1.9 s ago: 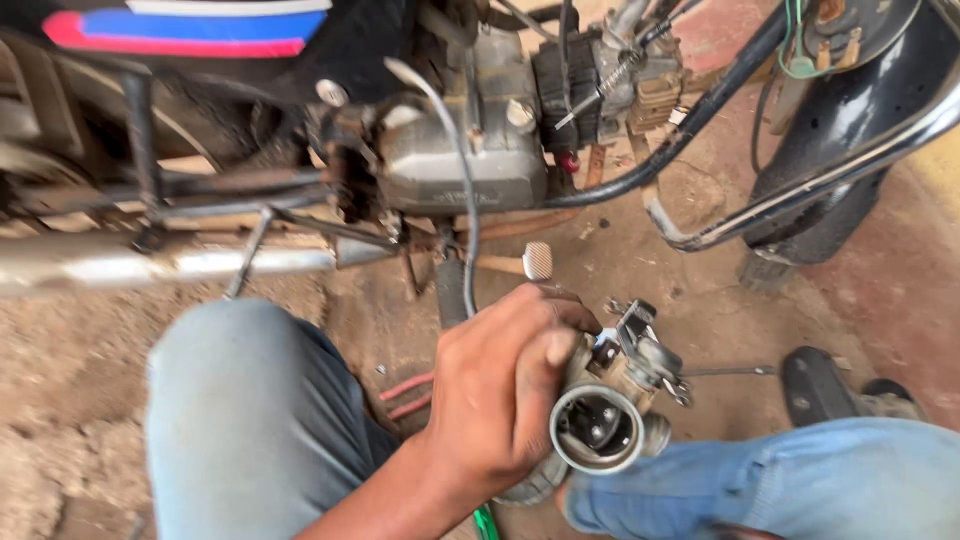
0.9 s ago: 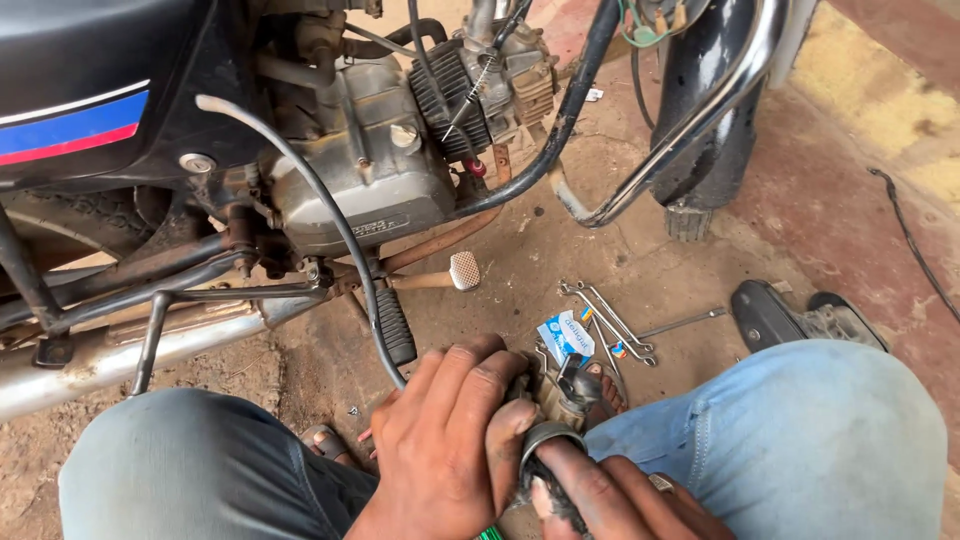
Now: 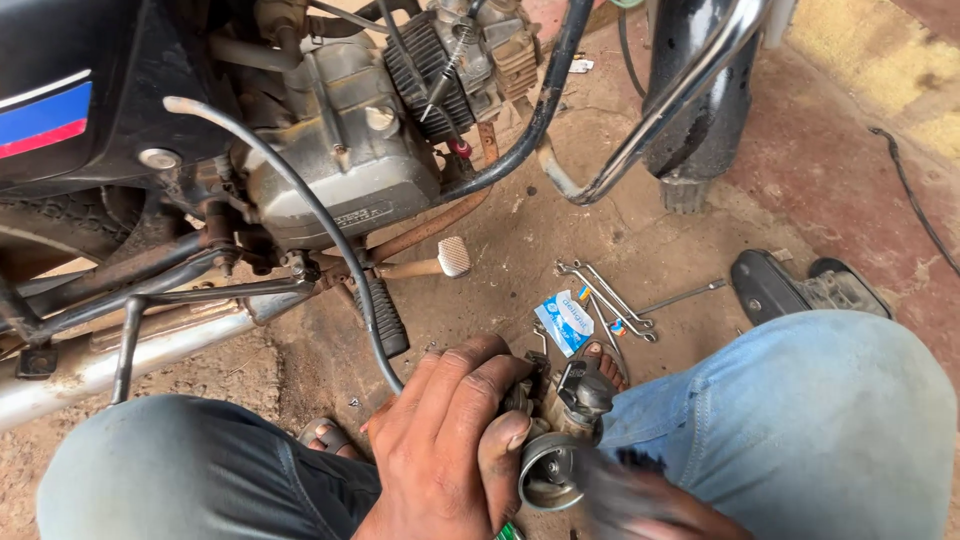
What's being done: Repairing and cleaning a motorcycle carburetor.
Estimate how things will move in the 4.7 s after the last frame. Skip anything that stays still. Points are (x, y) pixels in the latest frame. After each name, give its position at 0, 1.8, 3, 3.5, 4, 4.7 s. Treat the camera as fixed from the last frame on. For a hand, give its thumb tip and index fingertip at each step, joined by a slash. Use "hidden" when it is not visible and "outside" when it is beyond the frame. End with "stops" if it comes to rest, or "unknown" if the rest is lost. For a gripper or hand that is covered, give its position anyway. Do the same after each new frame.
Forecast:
metal carburetor with hose: (558, 428) (466, 393) (438, 367) (442, 367) (395, 360) (343, 394)
black cleaning rag: (615, 492) (571, 468) hidden (518, 468) (620, 448) (708, 431)
left hand: (526, 404)/(514, 363) (438, 364)/(512, 374) (395, 345)/(472, 349) (414, 340)/(474, 362) (367, 348)/(449, 348) (363, 356)/(424, 396)
right hand: (599, 523)/(599, 479) (554, 509)/(573, 436) unknown

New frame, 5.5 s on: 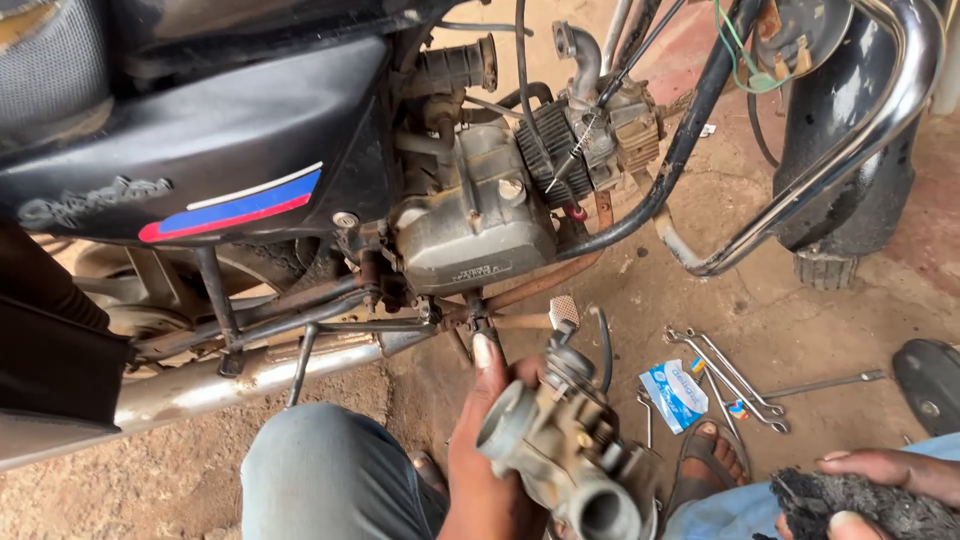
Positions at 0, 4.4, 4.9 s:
metal carburetor with hose: (567, 450) (546, 450) (557, 432)
left hand: (474, 354)/(550, 368) (460, 353)/(549, 383) (516, 393)/(549, 386)

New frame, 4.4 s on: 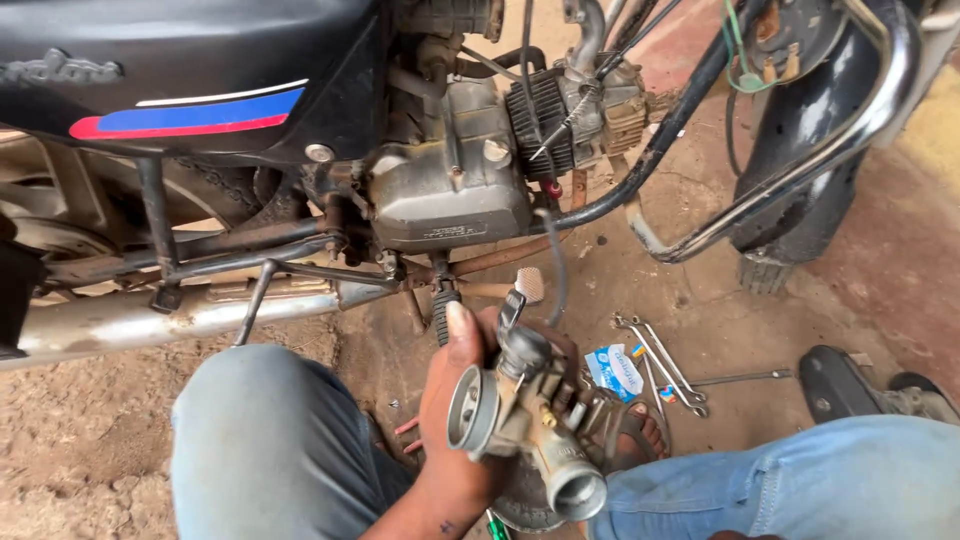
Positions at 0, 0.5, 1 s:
metal carburetor with hose: (528, 420) (530, 405) (549, 375)
left hand: (448, 311)/(536, 353) (493, 363)/(526, 359) (491, 332)/(536, 331)

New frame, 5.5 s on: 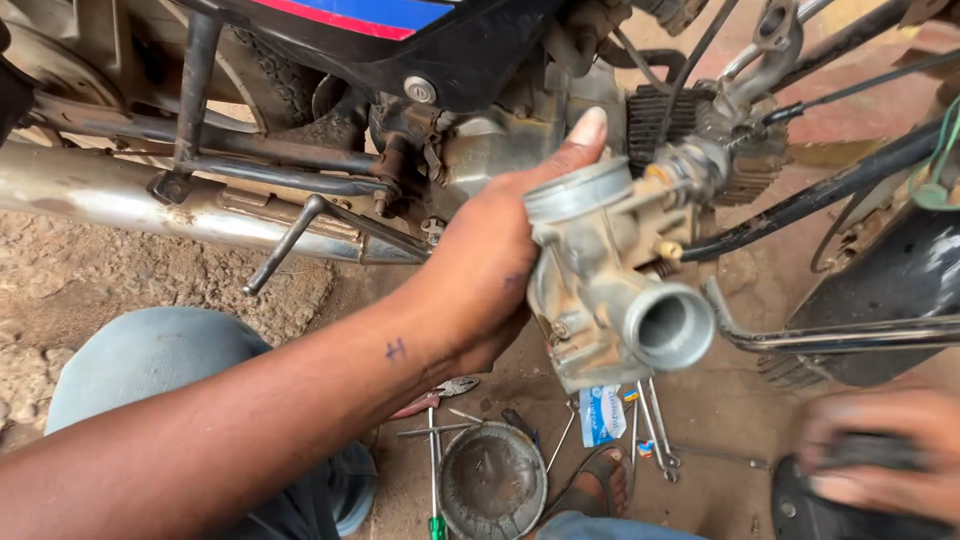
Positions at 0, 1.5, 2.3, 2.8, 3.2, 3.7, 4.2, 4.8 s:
metal carburetor with hose: (615, 270) (558, 314) (662, 318) (665, 345) (664, 347) (661, 356) (656, 368) (651, 372)
folded dark sandpaper strip: hidden hidden (762, 467) (845, 428) (818, 454) (793, 447) (746, 452) (740, 437)
left hand: (584, 119)/(638, 203) (546, 160)/(573, 258) (648, 168)/(680, 281) (673, 196)/(657, 313) (668, 206)/(651, 325) (668, 219)/(643, 331) (669, 233)/(633, 340) (665, 246)/(645, 346)

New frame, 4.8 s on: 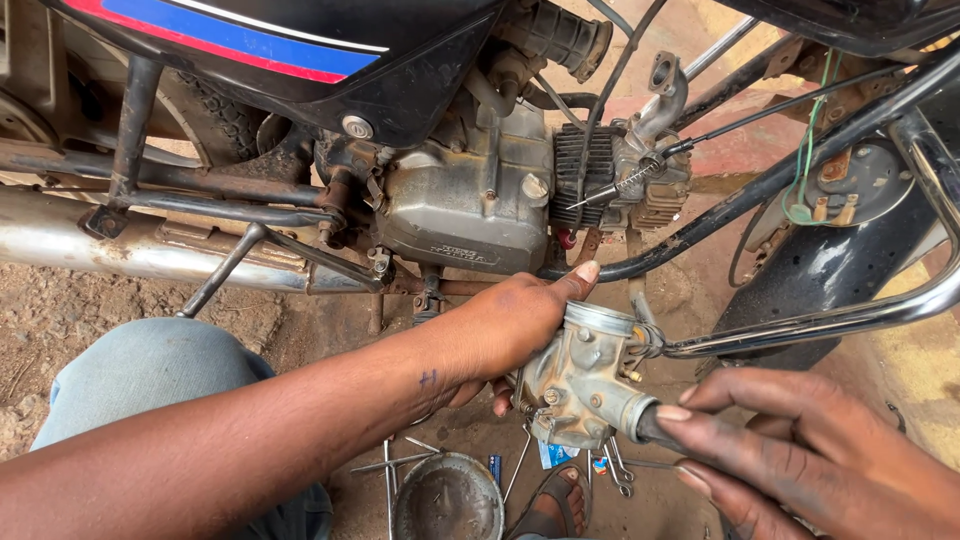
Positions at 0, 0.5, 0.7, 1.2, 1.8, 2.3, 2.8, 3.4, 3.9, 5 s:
metal carburetor with hose: (588, 378) (575, 387) (564, 398) (560, 407) (544, 418) (546, 414) (568, 390) (597, 364) (730, 327) (562, 312)
folded dark sandpaper strip: (663, 428) (672, 466) (643, 466) (614, 474) (628, 480) (639, 485) (778, 461) (634, 299) (850, 192) (670, 435)
left hand: (589, 265)/(583, 356) (584, 278)/(565, 373) (587, 284)/(553, 372) (581, 304)/(538, 381) (566, 320)/(527, 391) (568, 305)/(521, 366) (547, 314)/(569, 381) (594, 308)/(623, 359) (575, 247)/(615, 325) (508, 212)/(592, 242)
right hand: (702, 480)/(666, 420) (654, 490)/(662, 420) (655, 507)/(658, 440) (659, 520)/(644, 475) (654, 532)/(621, 483) (630, 498)/(615, 472) (778, 486)/(764, 446) (621, 310)/(623, 284) (861, 196)/(837, 204) (707, 475)/(697, 409)

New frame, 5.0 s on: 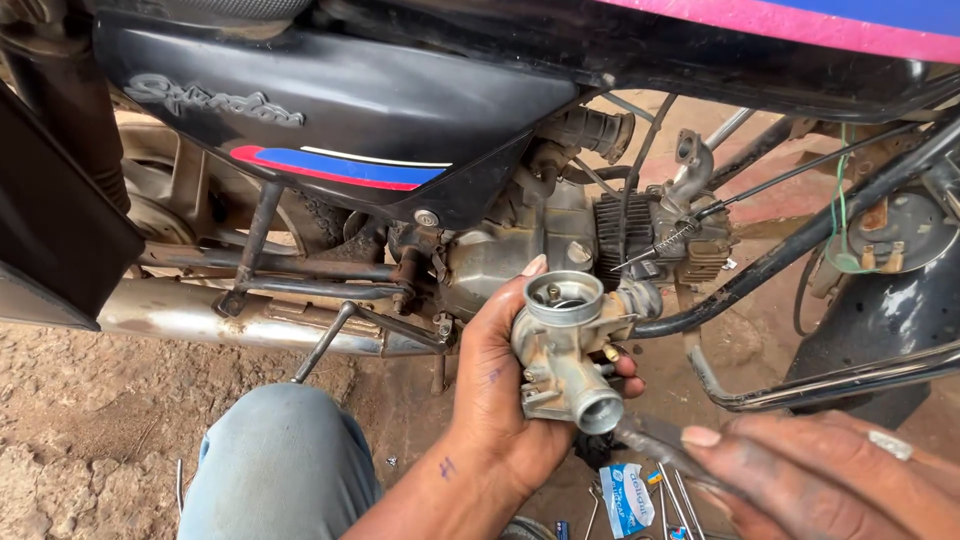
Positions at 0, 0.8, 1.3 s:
metal carburetor with hose: (573, 348) (557, 353) (556, 358)
folded dark sandpaper strip: (675, 455) (656, 419) (642, 413)
left hand: (525, 269)/(595, 289) (501, 276)/(520, 299) (504, 280)/(525, 305)
right hand: (714, 492)/(693, 430) (634, 431)/(632, 407) (616, 416)/(616, 408)

